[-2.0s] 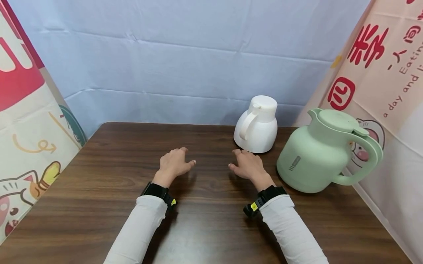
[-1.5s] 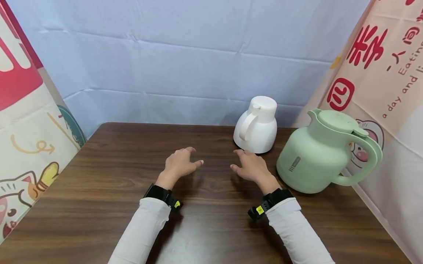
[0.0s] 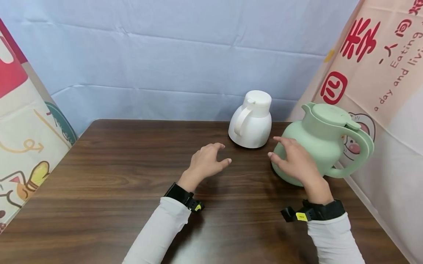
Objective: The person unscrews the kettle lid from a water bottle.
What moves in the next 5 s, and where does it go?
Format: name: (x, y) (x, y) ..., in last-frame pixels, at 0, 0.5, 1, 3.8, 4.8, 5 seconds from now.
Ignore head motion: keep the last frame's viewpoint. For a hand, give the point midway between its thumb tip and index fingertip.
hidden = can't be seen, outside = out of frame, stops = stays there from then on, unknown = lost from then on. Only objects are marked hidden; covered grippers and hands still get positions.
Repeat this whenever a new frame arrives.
green kettle: (313, 147) (313, 147) (313, 147) (307, 149) (286, 150) (283, 150)
green kettle lid: (332, 114) (332, 114) (332, 114) (328, 115) (302, 115) (299, 115)
left hand: (232, 154) (242, 155) (251, 155) (265, 160) (238, 160) (231, 159)
right hand: (276, 146) (295, 145) (323, 139) (357, 149) (333, 150) (328, 150)

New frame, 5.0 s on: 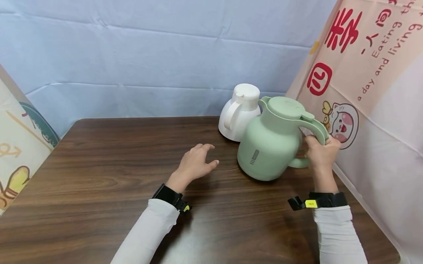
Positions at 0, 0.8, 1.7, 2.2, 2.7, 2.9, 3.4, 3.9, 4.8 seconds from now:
green kettle: (272, 143) (247, 146) (233, 147) (225, 149) (220, 150) (217, 151) (212, 153) (209, 154) (209, 154)
green kettle lid: (287, 108) (257, 108) (241, 110) (232, 111) (226, 112) (222, 112) (216, 114) (213, 114) (212, 114)
left hand: (221, 154) (201, 154) (180, 155) (169, 159) (156, 164) (152, 164) (146, 167) (144, 170) (154, 150)
right hand: (314, 141) (290, 141) (274, 140) (267, 139) (262, 142) (260, 142) (254, 144) stops

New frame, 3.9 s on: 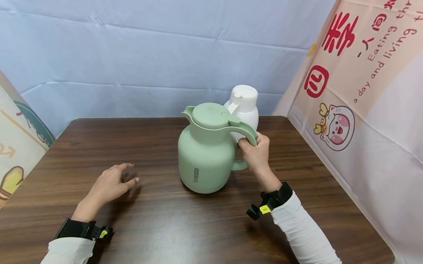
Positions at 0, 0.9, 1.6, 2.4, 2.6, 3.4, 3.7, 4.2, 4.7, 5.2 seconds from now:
left hand: (141, 171) (152, 151) (166, 131) (175, 119) (179, 116) (206, 112) (214, 109) (228, 115) (226, 119) (227, 119)

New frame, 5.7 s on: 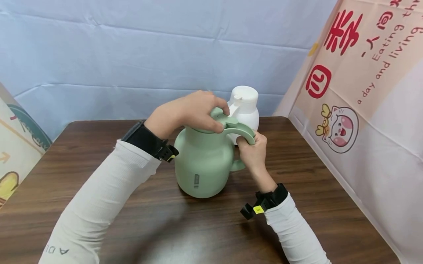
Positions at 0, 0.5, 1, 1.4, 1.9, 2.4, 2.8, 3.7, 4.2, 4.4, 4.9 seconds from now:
left hand: (228, 122) (232, 120) (232, 119) (227, 111) (235, 110) (234, 110) (231, 107) (213, 101) (213, 107) (212, 107) (210, 108)

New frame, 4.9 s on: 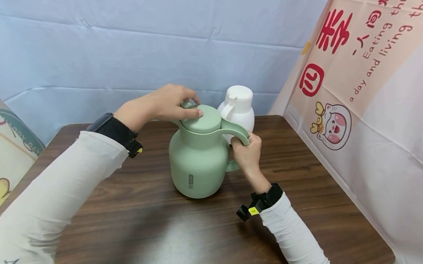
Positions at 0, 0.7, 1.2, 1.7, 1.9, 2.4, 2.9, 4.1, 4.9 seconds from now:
left hand: (204, 110) (187, 113) (185, 115) (185, 118) (185, 120) (187, 125) (191, 130) (207, 134) (217, 133)

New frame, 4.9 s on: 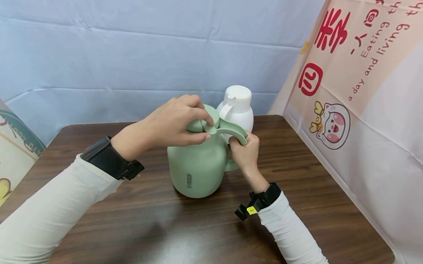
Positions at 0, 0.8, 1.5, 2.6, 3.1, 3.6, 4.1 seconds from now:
left hand: (214, 133) (218, 125) (220, 122) (222, 119) (221, 115) (221, 111) (221, 111)

